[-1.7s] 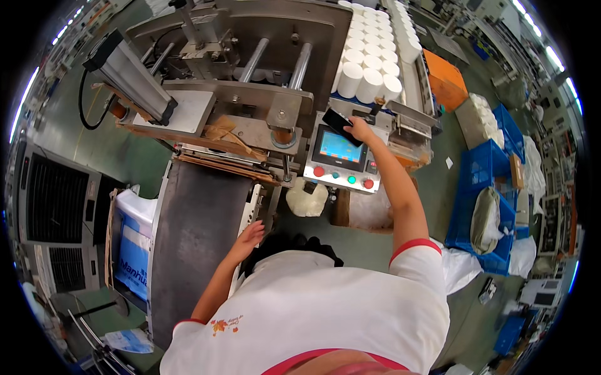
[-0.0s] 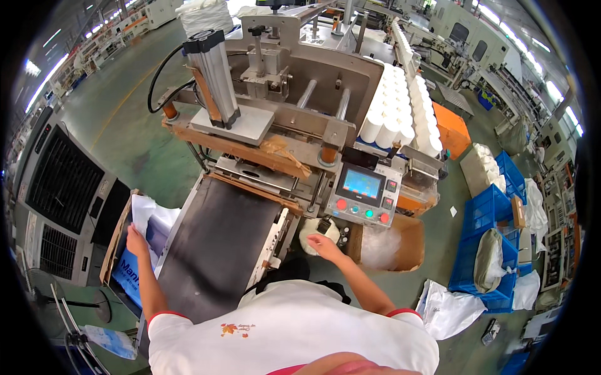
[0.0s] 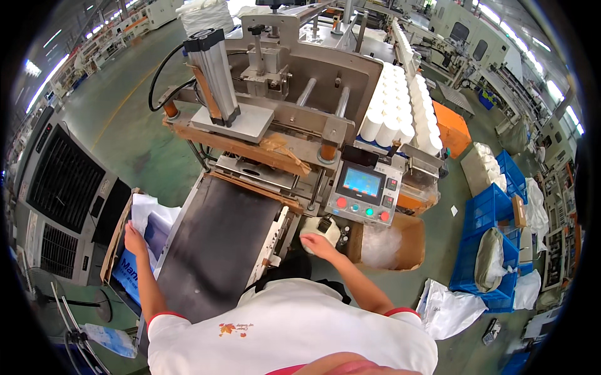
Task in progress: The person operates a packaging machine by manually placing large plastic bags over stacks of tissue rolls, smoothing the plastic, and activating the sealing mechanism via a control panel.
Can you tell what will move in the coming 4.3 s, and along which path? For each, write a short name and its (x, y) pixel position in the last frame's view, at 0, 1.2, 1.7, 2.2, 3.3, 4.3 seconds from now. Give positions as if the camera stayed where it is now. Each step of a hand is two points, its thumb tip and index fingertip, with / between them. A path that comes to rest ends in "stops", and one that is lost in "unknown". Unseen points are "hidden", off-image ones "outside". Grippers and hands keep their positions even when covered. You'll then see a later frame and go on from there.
blue and white Manhua plastic bag: (146, 246) (242, 250) (210, 272) (215, 254) (231, 221) (237, 216)
left hand: (133, 223)/(135, 224) (219, 259)/(208, 244) (198, 311)/(182, 306) (240, 226)/(238, 206) (213, 146)/(213, 137) (235, 147)/(233, 138)
right hand: (302, 241)/(300, 236) (323, 235)/(330, 231) (263, 222)/(266, 219) (253, 213)/(251, 210) (312, 161)/(309, 162) (301, 152)/(306, 149)

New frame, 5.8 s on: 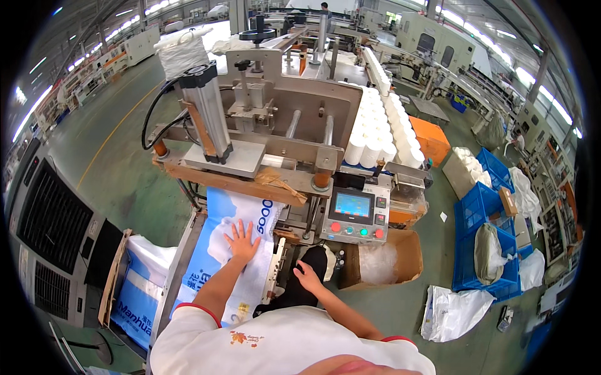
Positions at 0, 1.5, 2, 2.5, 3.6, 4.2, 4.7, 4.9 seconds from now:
blue and white Manhua plastic bag: hidden (223, 263) (220, 272) (214, 277) (209, 293) (203, 302) (209, 296) (209, 294)
right hand: (293, 270)/(298, 261) (241, 243)/(249, 222) (244, 243)/(251, 220) (243, 242)/(250, 219) (235, 256)/(246, 227) (234, 260)/(241, 234) (256, 257)/(267, 264) (255, 258)/(268, 265)

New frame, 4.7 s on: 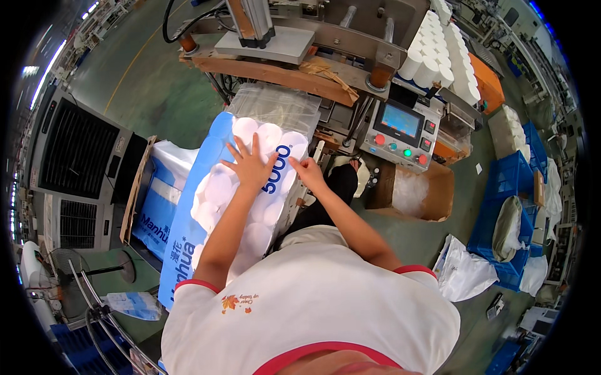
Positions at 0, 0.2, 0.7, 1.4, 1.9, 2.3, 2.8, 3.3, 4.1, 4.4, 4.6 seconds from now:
blue and white Manhua plastic bag: (164, 199) (164, 199) (164, 199) (164, 199) (162, 197) (189, 150) (265, 177) (271, 182) (269, 162) (255, 175) (248, 202)
right hand: (290, 160)/(301, 169) (289, 161)/(302, 170) (290, 163)/(303, 172) (336, 144)/(333, 151) (340, 166)/(336, 169) (310, 160)/(297, 155) (377, 195)/(376, 193) (362, 196)/(360, 196) (369, 190)/(371, 192) (355, 179)/(357, 180) (340, 178)/(343, 177)

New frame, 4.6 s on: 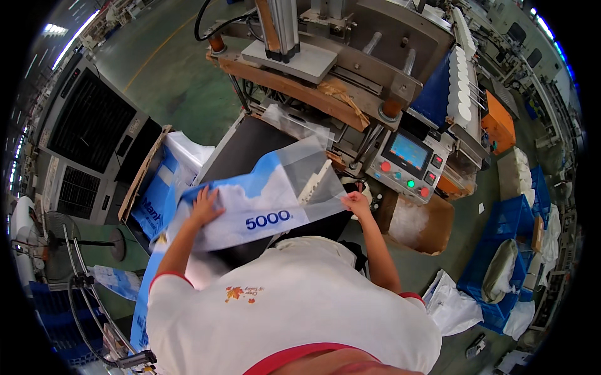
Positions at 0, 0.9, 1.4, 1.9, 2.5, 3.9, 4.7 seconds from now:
blue and white Manhua plastic bag: (249, 204) (236, 206) (240, 203) (238, 207) (253, 192) (270, 166) (273, 169)
clear plastic offcut strip: (296, 125) (360, 178) (447, 216) hidden hidden hidden hidden
left hand: (225, 210)/(215, 189) (222, 225)/(204, 217) (225, 226)/(208, 218) unknown
right hand: (342, 197)/(345, 198) (384, 201)/(380, 201) (434, 216)/(437, 215) (311, 156)/(317, 147) (299, 153)/(299, 150) (361, 113)/(356, 118) (363, 112)/(365, 112)

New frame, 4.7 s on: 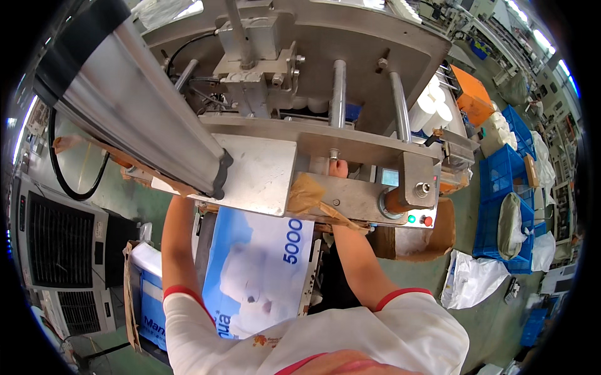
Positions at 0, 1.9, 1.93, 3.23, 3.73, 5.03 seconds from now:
blue and white Manhua plastic bag: (258, 272) (252, 272) (251, 271) (246, 289) (247, 281) (246, 296)
right hand: (331, 156)/(331, 153) (279, 258)/(278, 239) (280, 258)/(278, 238) (287, 278)/(279, 259) (248, 260)/(257, 231) (255, 264)/(264, 233)

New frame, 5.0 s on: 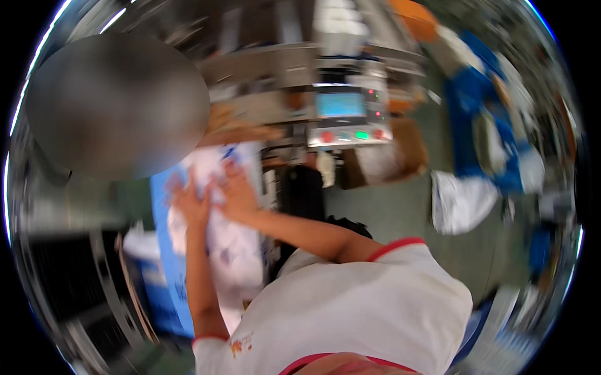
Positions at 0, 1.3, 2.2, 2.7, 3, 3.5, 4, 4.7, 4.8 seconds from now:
blue and white Manhua plastic bag: (214, 239) (210, 268) (221, 279) (222, 281) (227, 281) (224, 270) (221, 286) stops
left hand: (210, 186)/(192, 169) (217, 191)/(193, 178) (207, 210)/(185, 204) (208, 209)/(186, 203) (206, 195)/(184, 191) (193, 185)/(177, 177) (221, 366)/(219, 361) (261, 324)/(263, 327) (264, 306)/(265, 309)
right hand: (214, 206)/(213, 174) (222, 222)/(215, 182) (251, 206)/(262, 216) (246, 226)/(257, 229) (245, 209)/(248, 210) (244, 191)/(248, 196) (271, 229)/(275, 229) (278, 253)/(281, 253) (280, 253)/(282, 252)

